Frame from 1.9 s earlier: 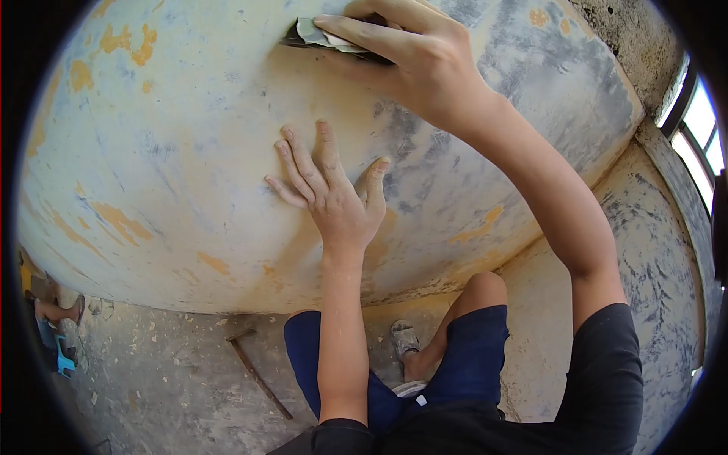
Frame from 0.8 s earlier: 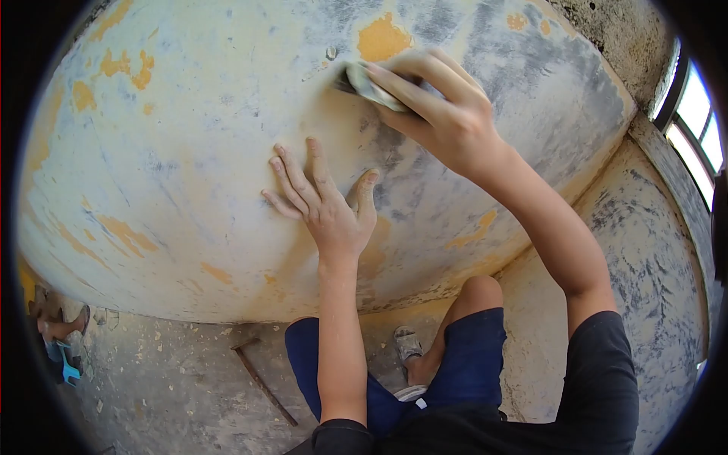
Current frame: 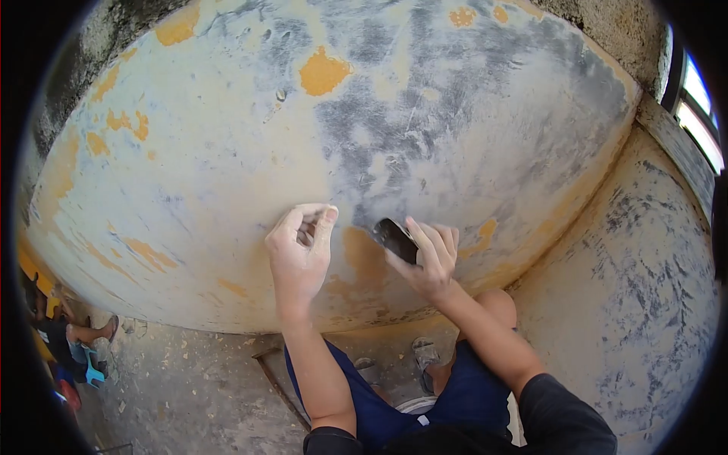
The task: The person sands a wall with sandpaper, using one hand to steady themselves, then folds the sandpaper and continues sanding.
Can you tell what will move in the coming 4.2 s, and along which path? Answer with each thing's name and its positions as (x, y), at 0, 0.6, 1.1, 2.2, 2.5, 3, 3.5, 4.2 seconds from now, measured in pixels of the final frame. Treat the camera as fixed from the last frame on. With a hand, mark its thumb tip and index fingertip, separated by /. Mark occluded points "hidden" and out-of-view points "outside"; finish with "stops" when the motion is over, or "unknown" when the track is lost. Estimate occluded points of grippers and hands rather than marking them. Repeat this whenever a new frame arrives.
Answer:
dark gray sandpaper sheet: (395, 239) (327, 240) (312, 244) (414, 250) (423, 237) (420, 240) (419, 232) (410, 214)
left hand: (329, 210)/(320, 208) (287, 226)/(284, 233) (284, 232)/(281, 236) (417, 249)/(417, 235) (430, 233)/(427, 219) (398, 233)/(409, 222) (406, 225)/(415, 217) (400, 204)/(395, 206)
right hand: (395, 243)/(408, 220) (347, 233)/(338, 215) (331, 252)/(321, 228) (426, 265)/(431, 251) (428, 250)/(431, 242) (435, 247)/(444, 237) (426, 237)/(438, 227) (420, 200)/(481, 175)

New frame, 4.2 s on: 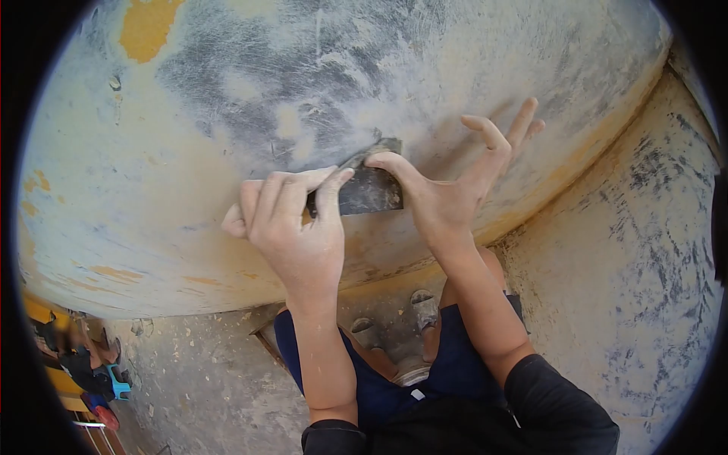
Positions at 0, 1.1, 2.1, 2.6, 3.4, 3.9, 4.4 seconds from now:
dark gray sandpaper sheet: (364, 184) (363, 172) (374, 207) (444, 230) (524, 213) outside outside
left hand: (348, 170)/(338, 175) (341, 162)/(331, 174) (365, 204)/(348, 212) (475, 224)/(444, 211) unknown
right hand: (380, 157)/(473, 114) (377, 152)/(484, 113) (355, 270)/(391, 219) (429, 224)/(445, 199) (512, 217)/(523, 224) unknown

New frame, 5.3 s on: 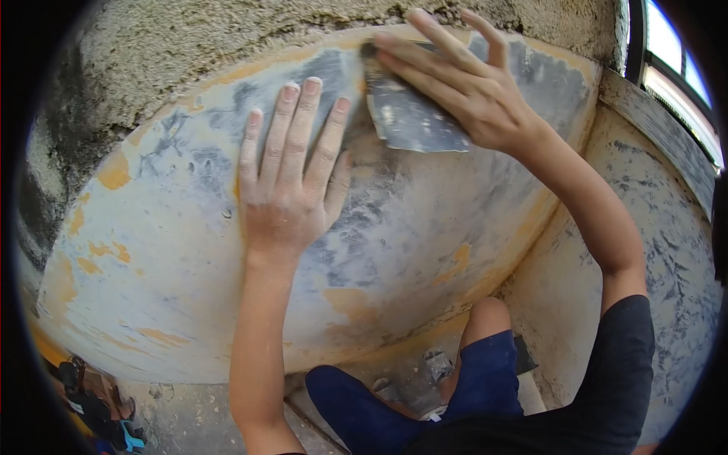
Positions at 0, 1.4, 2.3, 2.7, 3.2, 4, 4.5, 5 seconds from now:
dark gray sandpaper sheet: (412, 105) (411, 92) (432, 71) (410, 86) (441, 88) (418, 81) (452, 92) (482, 102)
left hand: (342, 153)/(347, 102) (358, 188)/(357, 149) unknown
right hand: (435, 88)/(388, 58) (434, 74)/(379, 49) (460, 61)/(407, 37) (434, 76)/(378, 50) (453, 84)/(409, 59) (450, 79)/(391, 52) (455, 93)/(410, 66) (479, 96)/(439, 74)

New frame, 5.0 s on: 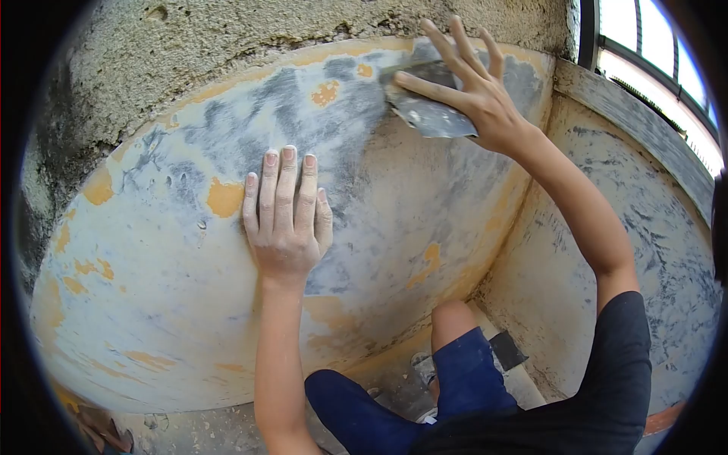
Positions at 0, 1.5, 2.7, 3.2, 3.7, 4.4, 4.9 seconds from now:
dark gray sandpaper sheet: (429, 102) (386, 94) (367, 92) (401, 96) (398, 93) (395, 88) (423, 97)
right hand: (429, 98)/(385, 81) (407, 98)/(354, 80) (400, 87)/(336, 73) (421, 86)/(360, 74) unknown

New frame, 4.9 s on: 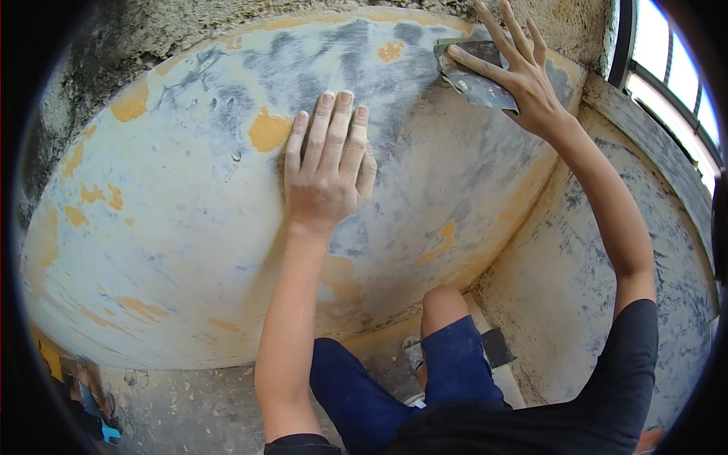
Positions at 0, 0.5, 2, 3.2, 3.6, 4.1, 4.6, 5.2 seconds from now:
dark gray sandpaper sheet: (474, 76) (445, 60) (456, 84) (436, 79) (437, 77) (451, 78) (413, 62) (444, 80)
right hand: (472, 81)/(438, 49) (449, 69)/(401, 36) (471, 80)/(425, 54) (451, 77)/(404, 50) (451, 74)/(403, 51) (460, 72)/(410, 51) (434, 65)/(380, 42) (457, 77)/(410, 52)

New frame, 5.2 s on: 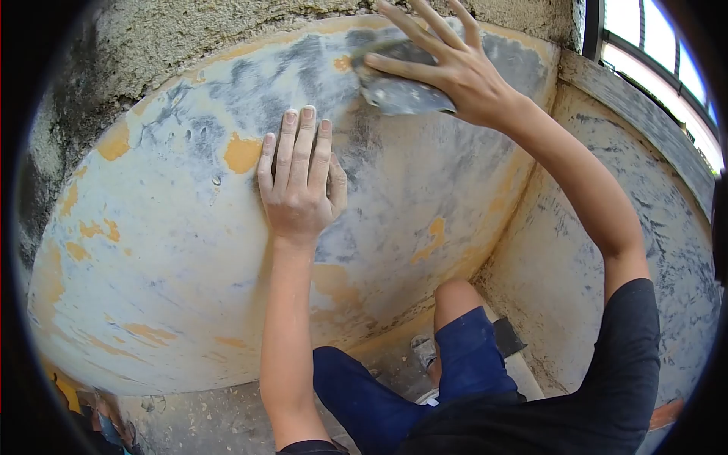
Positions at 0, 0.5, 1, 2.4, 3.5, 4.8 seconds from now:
dark gray sandpaper sheet: (403, 80) (402, 86) (376, 78) hidden (351, 87) (341, 89)
right hand: (417, 74)/(364, 58) (416, 76)/(359, 65) (392, 69)/(330, 60) unknown

